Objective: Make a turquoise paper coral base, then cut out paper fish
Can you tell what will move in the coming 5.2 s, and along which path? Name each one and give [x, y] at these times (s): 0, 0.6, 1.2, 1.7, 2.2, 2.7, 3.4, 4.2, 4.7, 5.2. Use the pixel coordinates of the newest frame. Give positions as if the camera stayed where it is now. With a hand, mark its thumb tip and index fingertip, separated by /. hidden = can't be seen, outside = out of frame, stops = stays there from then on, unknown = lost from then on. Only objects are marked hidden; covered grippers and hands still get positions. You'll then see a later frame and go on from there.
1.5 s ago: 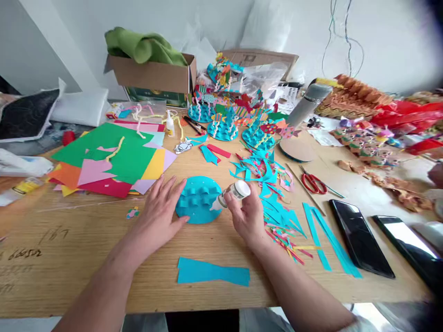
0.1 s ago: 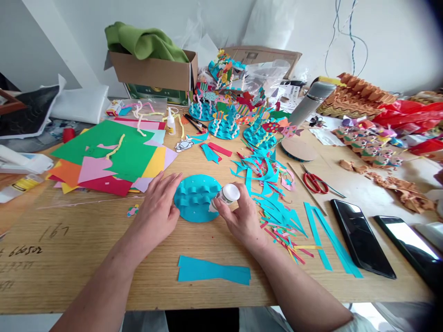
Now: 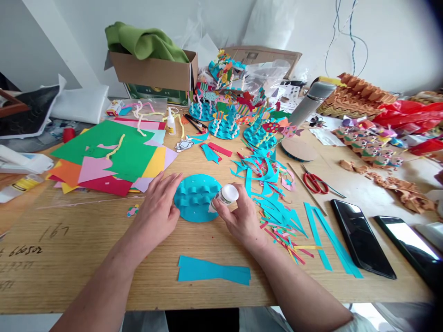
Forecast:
white glue bottle: [225, 196] [226, 196] [244, 192] [242, 194] [242, 194] [241, 193] [248, 187] [188, 200] stops
left hand: [169, 202]/[184, 175] [170, 203]/[184, 175] [171, 201]/[184, 174] [171, 202]/[185, 175] [172, 201]/[184, 175] [172, 201]/[184, 176] [166, 200]/[180, 175] [160, 200]/[177, 176] stops
right hand: [215, 199]/[223, 195] [215, 199]/[223, 195] [232, 194]/[239, 192] [229, 196]/[237, 195] [229, 197]/[237, 195] [228, 196]/[236, 195] [250, 178]/[247, 182] [181, 202]/[190, 200] [180, 204]/[190, 201] [184, 201]/[194, 198]

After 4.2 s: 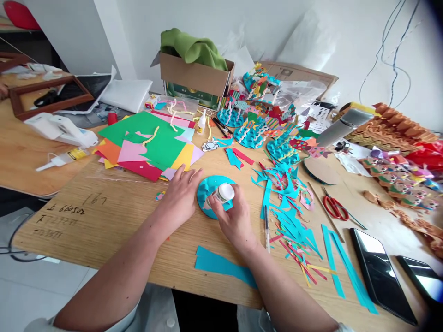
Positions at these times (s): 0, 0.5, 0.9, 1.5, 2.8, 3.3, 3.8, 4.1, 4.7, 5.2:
white glue bottle: [222, 195] [221, 195] [224, 195] [235, 189] [310, 230] [270, 165] [265, 168] stops
left hand: [187, 190]/[206, 172] [189, 189]/[205, 171] [190, 188]/[206, 171] [189, 188]/[205, 170] [197, 177]/[199, 163] stops
right hand: [211, 196]/[219, 196] [209, 198]/[218, 197] [213, 196]/[222, 195] [231, 185]/[235, 186] [344, 246]/[337, 243] [272, 165]/[273, 165] [276, 164]/[279, 168] [355, 220]/[357, 223] [251, 280]/[243, 276] [257, 281]/[253, 288]

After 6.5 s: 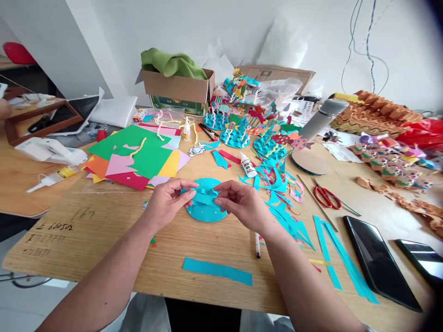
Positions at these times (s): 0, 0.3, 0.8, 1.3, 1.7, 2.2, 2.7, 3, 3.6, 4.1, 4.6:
turquoise paper strip: [210, 199] [213, 200] [213, 207] [222, 210] [214, 207] [210, 202] [215, 203] [204, 203] [208, 201] [210, 203] [225, 223]
left hand: [199, 193]/[198, 187] [199, 193]/[200, 189] [203, 199]/[204, 193] [203, 202]/[205, 195] [203, 200]/[204, 192] [199, 196]/[202, 190] [200, 195]/[200, 189] [199, 197]/[200, 188] [203, 202]/[198, 197] [201, 202]/[204, 203] [202, 204]/[204, 192]
right hand: [213, 201]/[214, 194] [218, 198]/[218, 202] [216, 209]/[219, 215] [222, 219]/[222, 212] [217, 210]/[222, 216] [211, 205]/[212, 203] [205, 213]/[201, 196] [204, 207]/[205, 204] [211, 201]/[212, 198] [208, 207]/[218, 206] [210, 205]/[216, 205]

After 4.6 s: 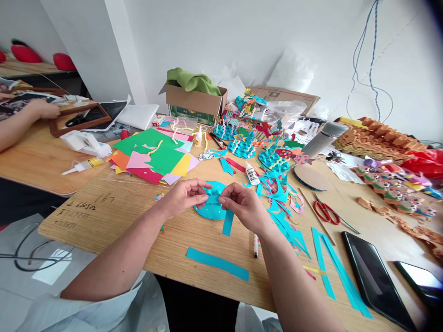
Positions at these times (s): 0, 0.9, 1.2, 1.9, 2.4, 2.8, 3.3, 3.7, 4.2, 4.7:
turquoise paper strip: [228, 218] [209, 209] [207, 209] [205, 209] [205, 207] [205, 208] [204, 209] [205, 209] [207, 207] [206, 205]
left hand: [210, 197]/[212, 190] [185, 199]/[192, 193] [178, 209]/[190, 206] [178, 216]/[195, 207] [180, 214]/[199, 204] [181, 214]/[196, 207] [180, 215]/[196, 209] [184, 216]/[196, 209] [187, 217]/[195, 214] [188, 216]/[197, 212]
right hand: [217, 198]/[222, 200] [209, 205]/[209, 205] [206, 204]/[206, 205] [206, 206]/[205, 208] [207, 205]/[205, 207] [207, 206]/[204, 208] [207, 207]/[203, 208] [204, 199]/[204, 204] [206, 201]/[207, 199] [203, 199]/[207, 196]

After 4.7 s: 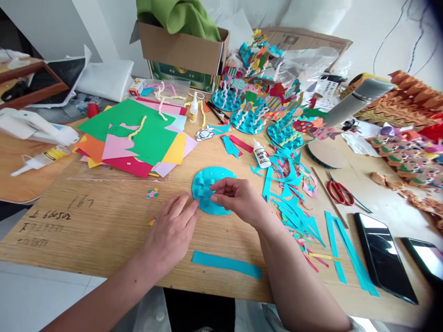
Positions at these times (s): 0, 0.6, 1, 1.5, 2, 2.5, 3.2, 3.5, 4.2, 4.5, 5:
turquoise paper strip: [210, 202] [210, 199] [210, 193] [212, 193] [216, 196] [234, 195] [238, 196] [233, 197] [229, 200] stops
left hand: [189, 217]/[200, 208] [189, 215]/[202, 206] [188, 215]/[201, 206] [195, 195]/[210, 179] [213, 201]/[223, 177] [214, 201]/[224, 183] stops
right hand: [207, 199]/[211, 191] [211, 199]/[213, 194] [214, 197]/[217, 191] [215, 199]/[217, 191] [218, 196]/[222, 191] [246, 183]/[249, 194] [256, 202]/[258, 205] [248, 202]/[252, 206] [242, 206]/[246, 210] stops

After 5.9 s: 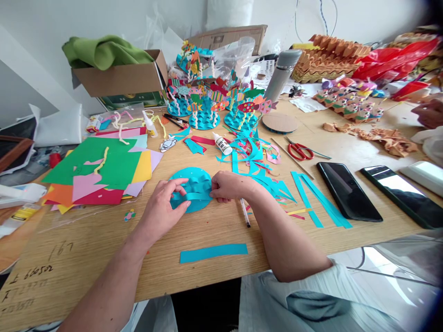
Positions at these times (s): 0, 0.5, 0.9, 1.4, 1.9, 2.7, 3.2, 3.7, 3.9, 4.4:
left hand: [186, 198]/[189, 181] [186, 199]/[188, 181] [187, 199]/[189, 181] [214, 220]/[218, 219] [213, 216]/[216, 214] [211, 218]/[215, 216] [210, 218]/[215, 218] [209, 218]/[214, 218] [211, 221]/[215, 218] [174, 229]/[177, 234]

